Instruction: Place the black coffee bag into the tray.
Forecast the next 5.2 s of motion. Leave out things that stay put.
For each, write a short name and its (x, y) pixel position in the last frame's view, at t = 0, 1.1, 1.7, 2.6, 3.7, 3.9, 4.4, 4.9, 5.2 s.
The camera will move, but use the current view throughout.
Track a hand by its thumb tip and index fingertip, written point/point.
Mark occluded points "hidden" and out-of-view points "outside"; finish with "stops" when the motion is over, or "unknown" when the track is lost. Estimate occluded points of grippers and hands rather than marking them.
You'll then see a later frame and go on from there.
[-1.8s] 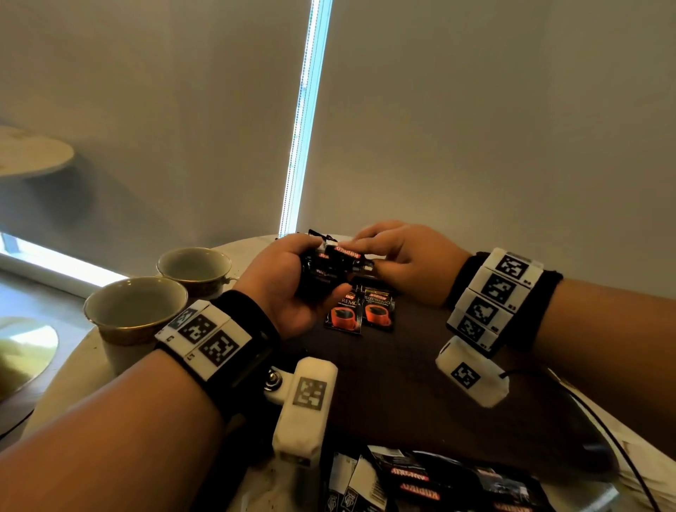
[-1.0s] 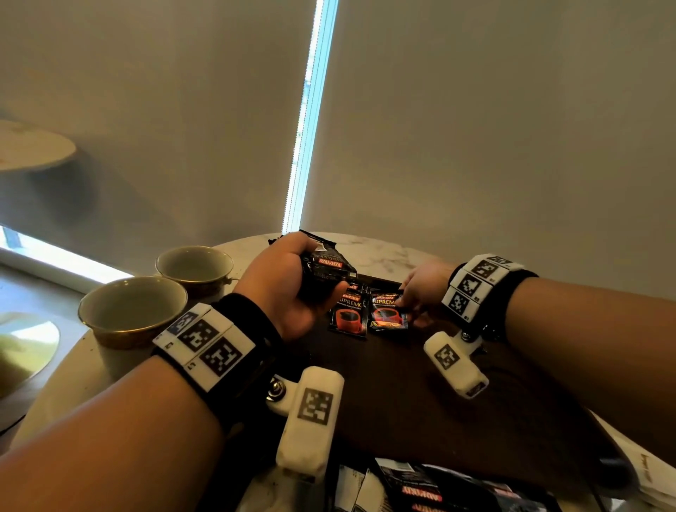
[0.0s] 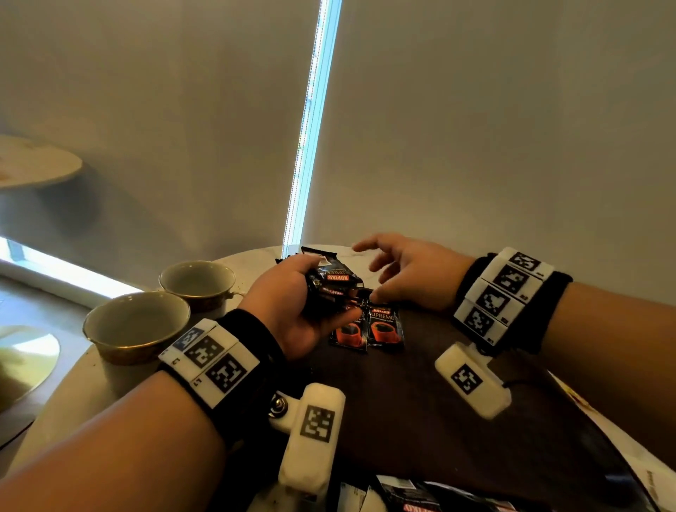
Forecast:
bunch of black coffee sachets: (330, 280) (317, 282) (317, 290) (325, 284) (316, 305) (315, 306) (317, 307) (319, 306) (313, 292)
black coffee sachet: hidden (390, 323) (387, 330) (386, 336) stops
left hand: (326, 259)/(345, 270) (317, 246)/(330, 265) (327, 251)/(335, 274) (318, 271)/(327, 272) (319, 269)/(324, 283) (316, 269)/(321, 283) (318, 271)/(325, 284) (320, 271)/(328, 285) (318, 256)/(329, 270)
right hand: (369, 298)/(353, 253) (408, 303)/(404, 299) (404, 318)/(405, 317) (360, 302)/(336, 253) (373, 307)/(368, 305) (365, 306)/(369, 306) (358, 305)/(366, 299) (359, 289)/(355, 291) (357, 297)/(351, 281)

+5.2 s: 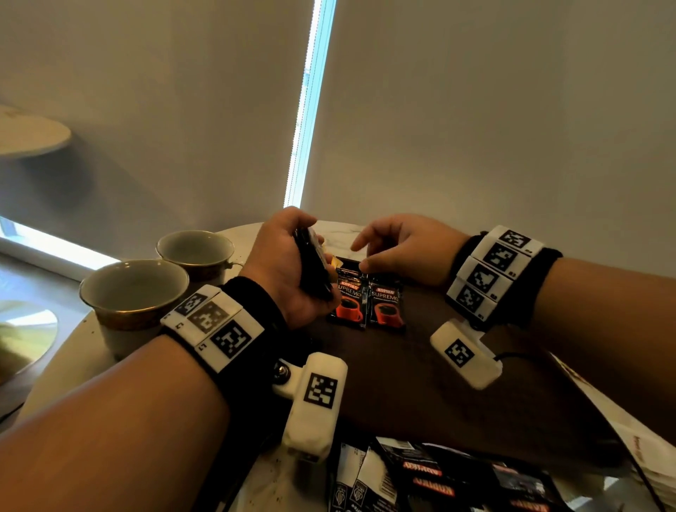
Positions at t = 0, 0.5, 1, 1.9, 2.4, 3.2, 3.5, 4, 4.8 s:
bunch of black coffee sachets: (314, 264) (335, 262) (317, 277) (316, 291) (319, 294) (318, 286) (325, 276) (334, 267) (317, 284)
black coffee sachet: hidden hidden (378, 247) (389, 306) (389, 309) (389, 317) (390, 323) stops
left hand: (318, 227)/(329, 242) (332, 244)/(339, 247) (332, 244)/(331, 251) (324, 266)/(321, 258) (329, 273)/(330, 265) (334, 252)/(333, 260) (324, 251)/(337, 249) (327, 254)/(335, 256) (314, 259)/(326, 249)
right hand: (358, 269)/(352, 253) (364, 284)/(353, 248) (396, 227)/(395, 228) (407, 292)/(406, 286) (407, 296)/(406, 288) (412, 295)/(411, 292) (406, 277)/(410, 273) (364, 282)/(345, 254) (380, 271)/(378, 264)

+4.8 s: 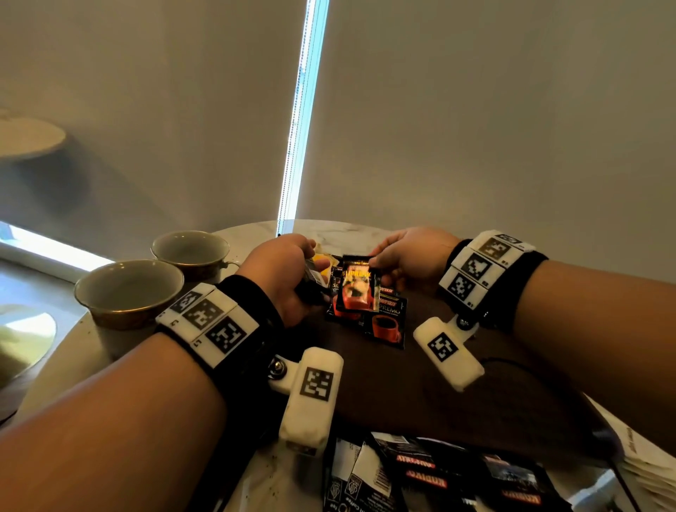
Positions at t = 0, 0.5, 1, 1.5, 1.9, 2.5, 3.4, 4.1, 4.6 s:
bunch of black coffee sachets: (313, 283) (313, 291) (316, 293) (316, 293) (314, 294) (312, 272) (326, 263) (321, 271) (307, 274)
black coffee sachet: (358, 286) (345, 306) (347, 307) (347, 310) (347, 310) (347, 310) (347, 310) (347, 310) hidden
black coffee sachet: hidden hidden hidden hidden hidden hidden hidden (357, 259) (353, 302)
left hand: (309, 258)/(321, 248) (314, 259)/(323, 251) (318, 265)/(327, 257) (317, 264)/(324, 255) (316, 265)/(323, 256) (312, 241)/(327, 246) (333, 252)/(337, 246) (344, 259)/(351, 239) (314, 243)/(320, 244)
right hand: (375, 269)/(373, 262) (370, 287)/(363, 281) (364, 289)/(364, 288) (381, 276)/(384, 277) (390, 313)/(403, 314) (385, 299)/(396, 299) (339, 265)/(343, 251) (357, 247)/(359, 237) (380, 278)/(372, 274)

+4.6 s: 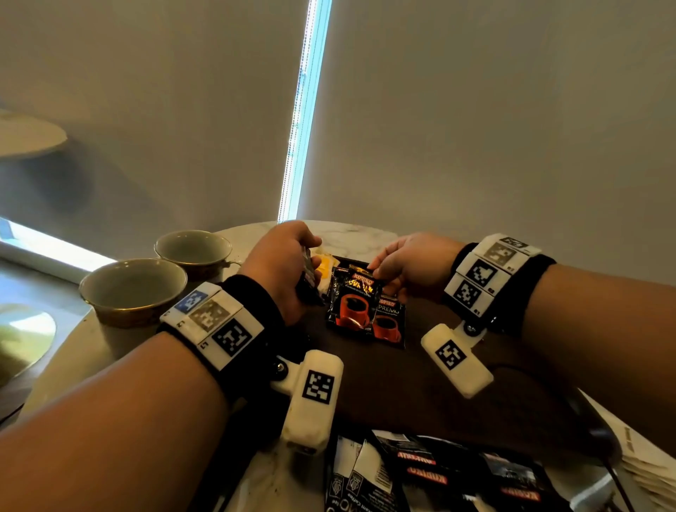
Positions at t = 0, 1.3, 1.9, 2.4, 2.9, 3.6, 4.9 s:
bunch of black coffee sachets: (308, 274) (317, 290) (328, 265) (324, 270) (316, 279) (319, 284) (332, 305)
black coffee sachet: (354, 302) (348, 319) (351, 327) stops
black coffee sachet: hidden hidden hidden (347, 268) (399, 283) (394, 324) (379, 324)
left hand: (315, 244)/(322, 244) (327, 262)/(338, 262) (315, 253)/(332, 237) (323, 247)/(333, 246) (312, 255)/(328, 250) (318, 259)/(333, 255) (341, 285)/(357, 286)
right hand: (380, 279)/(372, 275) (355, 284)/(362, 284) (359, 275)/(345, 248) (363, 270)/(351, 263) (410, 262)/(404, 256) (407, 305)/(399, 297) (383, 346)/(375, 350)

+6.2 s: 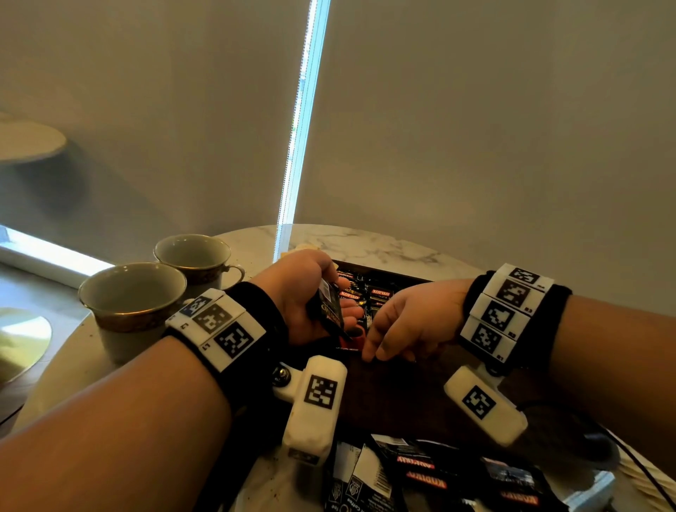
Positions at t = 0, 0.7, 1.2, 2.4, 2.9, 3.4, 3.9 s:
bunch of black coffee sachets: (330, 306) (321, 282) (337, 270) (311, 283) (317, 287) (325, 294) (324, 287)
black coffee sachet: hidden hidden hidden (363, 306) (355, 340) stops
left hand: (335, 283)/(354, 290) (319, 254)/(347, 264) (324, 266)/(341, 248) (321, 257)/(338, 256) (323, 267)/(346, 262) (331, 275)/(354, 272) (331, 262)/(355, 267)
right hand: (382, 353)/(370, 359) (400, 351)/(392, 359) (364, 312)/(350, 257) (382, 292)/(370, 289) (373, 316)/(365, 312) (367, 312)/(369, 313) (372, 301)/(376, 298)

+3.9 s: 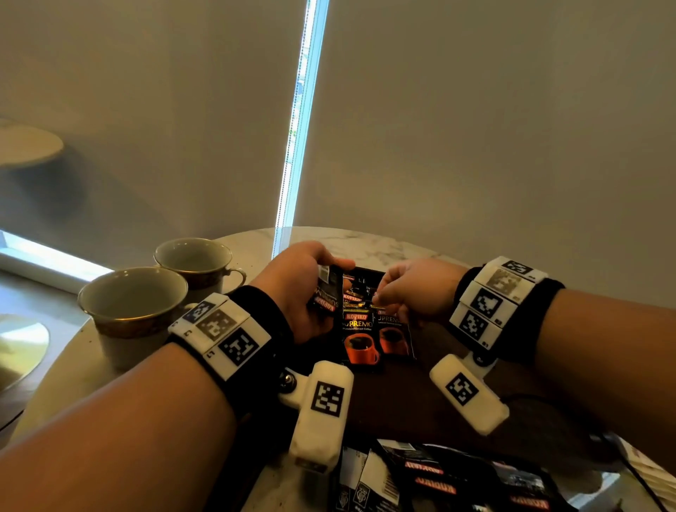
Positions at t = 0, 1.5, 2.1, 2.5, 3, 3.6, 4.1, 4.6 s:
left hand: (333, 264)/(358, 269) (354, 273)/(361, 301) (355, 273)/(364, 301) (356, 274)/(365, 302) (357, 274)/(366, 301) (359, 273)/(366, 297) (341, 251)/(351, 270) (344, 238)/(358, 253)
right hand: (374, 303)/(379, 300) (412, 312)/(404, 313) (399, 316)/(407, 307) (403, 315)/(419, 320) (392, 322)/(405, 337) (396, 309)/(407, 326) (434, 302)/(453, 316) outside/(605, 496)

